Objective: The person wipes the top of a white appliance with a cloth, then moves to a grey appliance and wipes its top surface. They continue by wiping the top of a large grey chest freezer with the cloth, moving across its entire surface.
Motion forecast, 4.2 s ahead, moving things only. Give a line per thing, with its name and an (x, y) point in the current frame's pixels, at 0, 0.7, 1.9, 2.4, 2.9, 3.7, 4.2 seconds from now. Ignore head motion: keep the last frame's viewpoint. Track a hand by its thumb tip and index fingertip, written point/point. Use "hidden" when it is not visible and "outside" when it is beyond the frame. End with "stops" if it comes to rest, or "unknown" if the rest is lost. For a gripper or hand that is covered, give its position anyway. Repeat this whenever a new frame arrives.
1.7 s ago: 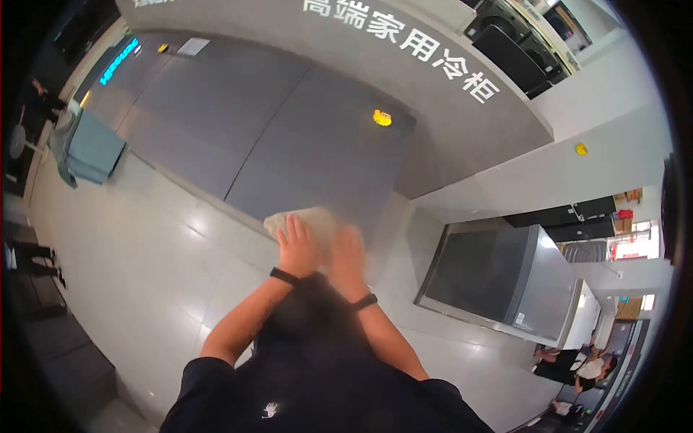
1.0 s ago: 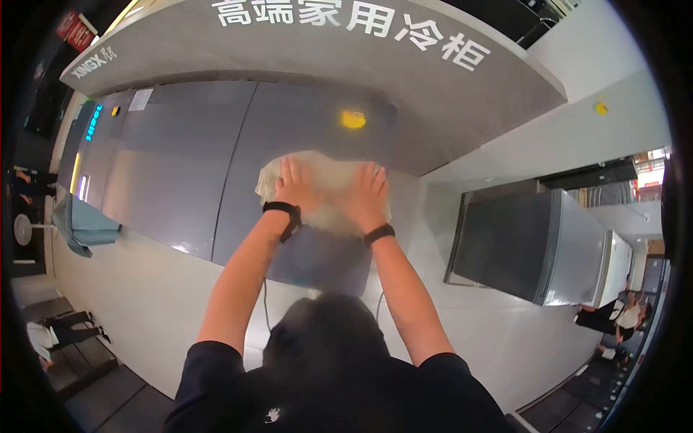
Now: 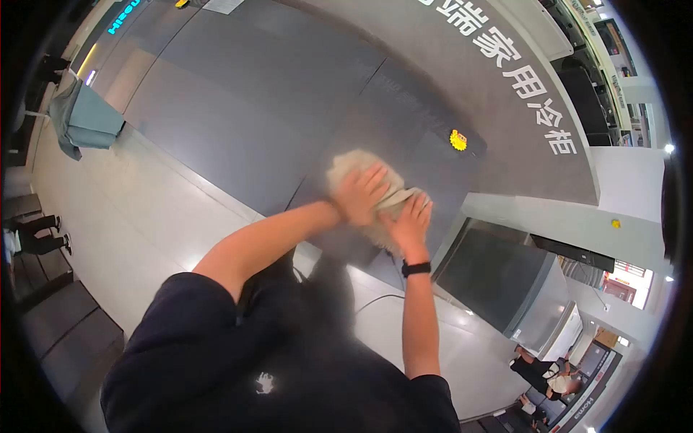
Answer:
beige cleaning cloth: (376, 197) (331, 159) (377, 82) (383, 147) (427, 170) (407, 158) (402, 121)
left hand: (375, 210)/(385, 180) (323, 175)/(331, 144) (373, 91)/(378, 60) (378, 160)/(391, 127) (411, 191)/(420, 161) (389, 152)/(390, 127) (401, 115)/(399, 90)
right hand: (381, 215)/(416, 194) (337, 164)/(370, 136) (381, 85)/(407, 82) (387, 149)/(411, 139) (439, 169)/(466, 157) (420, 166)/(446, 153) (404, 122)/(430, 120)

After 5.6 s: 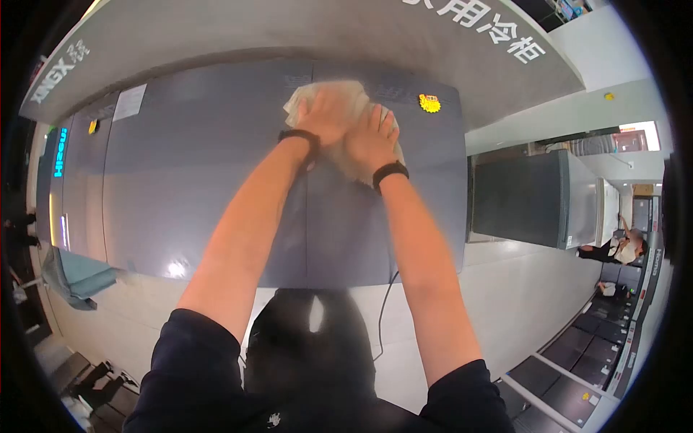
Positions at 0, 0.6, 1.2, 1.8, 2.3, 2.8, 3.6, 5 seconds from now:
beige cleaning cloth: (346, 126) (315, 238) (244, 248) (236, 133) (247, 88) (241, 130) (236, 264) (226, 119)
left hand: (354, 118)/(345, 96) (294, 241)/(290, 212) (225, 248)/(211, 223) (223, 136)/(214, 109) (233, 87)/(228, 67) (224, 134)/(220, 108) (221, 274)/(210, 246) (209, 121)/(210, 94)
right hand: (350, 127)/(368, 110) (330, 253)/(356, 218) (259, 254)/(275, 219) (247, 136)/(273, 102) (258, 85)/(286, 57) (256, 124)/(276, 94) (258, 265)/(271, 232) unknown

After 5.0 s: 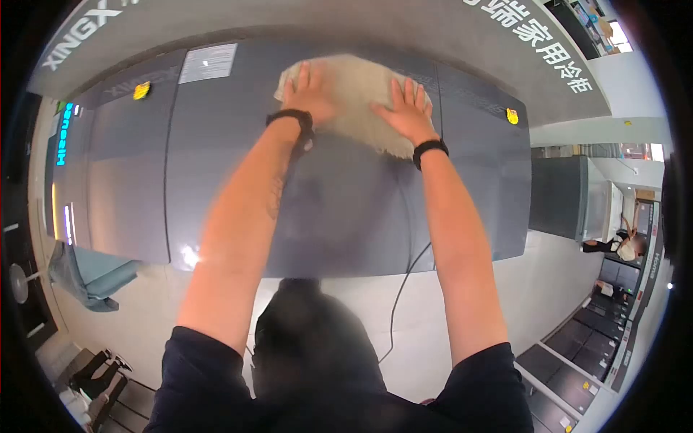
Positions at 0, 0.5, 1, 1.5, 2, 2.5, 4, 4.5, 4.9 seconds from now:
beige cleaning cloth: (355, 102) (322, 226) (312, 242) (312, 136) (313, 64) (300, 109) (229, 130) (235, 108) (224, 182)
left hand: (336, 100)/(332, 71) (298, 239)/(292, 205) (288, 254)/(284, 224) (282, 138)/(279, 110) (288, 61)/(286, 42) (274, 113)/(273, 89) (209, 128)/(204, 102) (217, 101)/(214, 78) (201, 172)/(194, 145)

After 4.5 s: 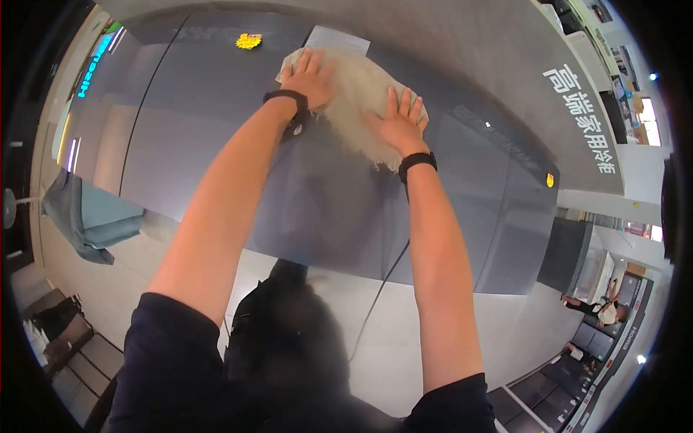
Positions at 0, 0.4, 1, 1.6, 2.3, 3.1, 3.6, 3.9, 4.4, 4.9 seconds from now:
beige cleaning cloth: (354, 102) (329, 170) (295, 234) (318, 105) (295, 154) (181, 200) (165, 177) (176, 139) (196, 92) (196, 64)
left hand: (332, 86)/(333, 62) (306, 152)/(305, 122) (268, 227)/(269, 198) (293, 101)/(300, 74) (270, 154)/(275, 126) (160, 204)/(155, 173) (157, 172)/(155, 143) (165, 135)/(169, 106) (191, 79)/(200, 55) (218, 40)/(228, 23)
right hand: (365, 114)/(395, 90) (344, 187)/(371, 156) (314, 259)/(342, 227) (336, 113)/(371, 91) (318, 160)/(348, 134) (200, 212)/(217, 186) (178, 190)/(192, 166) (193, 150)/(210, 122) (207, 108)/(225, 81) (173, 96)/(197, 75)

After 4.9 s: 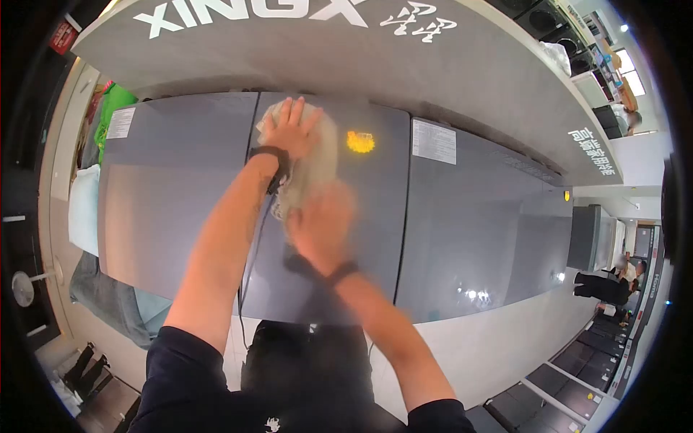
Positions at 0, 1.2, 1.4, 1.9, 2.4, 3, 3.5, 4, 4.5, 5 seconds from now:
beige cleaning cloth: (303, 168) (301, 233) (295, 262) (287, 190) (287, 120) (289, 123) (274, 221) (312, 300) (210, 289) (221, 290)
left hand: (315, 135)/(317, 111) (303, 203)/(309, 172) (291, 254)/(303, 229) (279, 167)/(284, 142) unknown
right hand: (297, 212)/(317, 185) (299, 283)/(315, 251) (289, 297)/(305, 267) (270, 212)/(294, 175) (276, 137)/(294, 107) (278, 147)/(299, 112) (286, 242)/(288, 204) (344, 322)/(344, 299) (226, 296)/(226, 271) (246, 313)/(246, 291)

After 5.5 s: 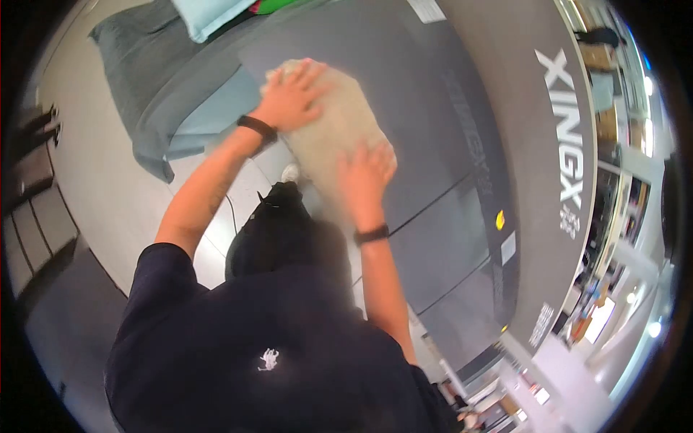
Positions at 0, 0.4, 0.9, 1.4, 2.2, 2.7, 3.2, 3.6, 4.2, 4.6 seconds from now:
beige cleaning cloth: (330, 126) (374, 181) (406, 249) (422, 278) (436, 277) (407, 241) (382, 247) (402, 278) (310, 140) (321, 140)
left hand: (315, 109)/(327, 84) (369, 175)/(385, 147) (390, 237)/(414, 226) (416, 272)/(438, 257) (433, 280)/(452, 267) (398, 228)/(421, 217) (373, 231)/(385, 209) (378, 278)/(400, 269) (275, 127)/(292, 102) (310, 138)/(331, 107)
right hand: (345, 153)/(368, 139) (378, 209)/(396, 204) (408, 266)/(426, 265) (423, 289)/(433, 283) (426, 289)/(445, 278) (398, 262)/(423, 258) (386, 265)/(406, 256) (403, 294)/(424, 291) (318, 166)/(342, 144) (316, 167)/(348, 142)

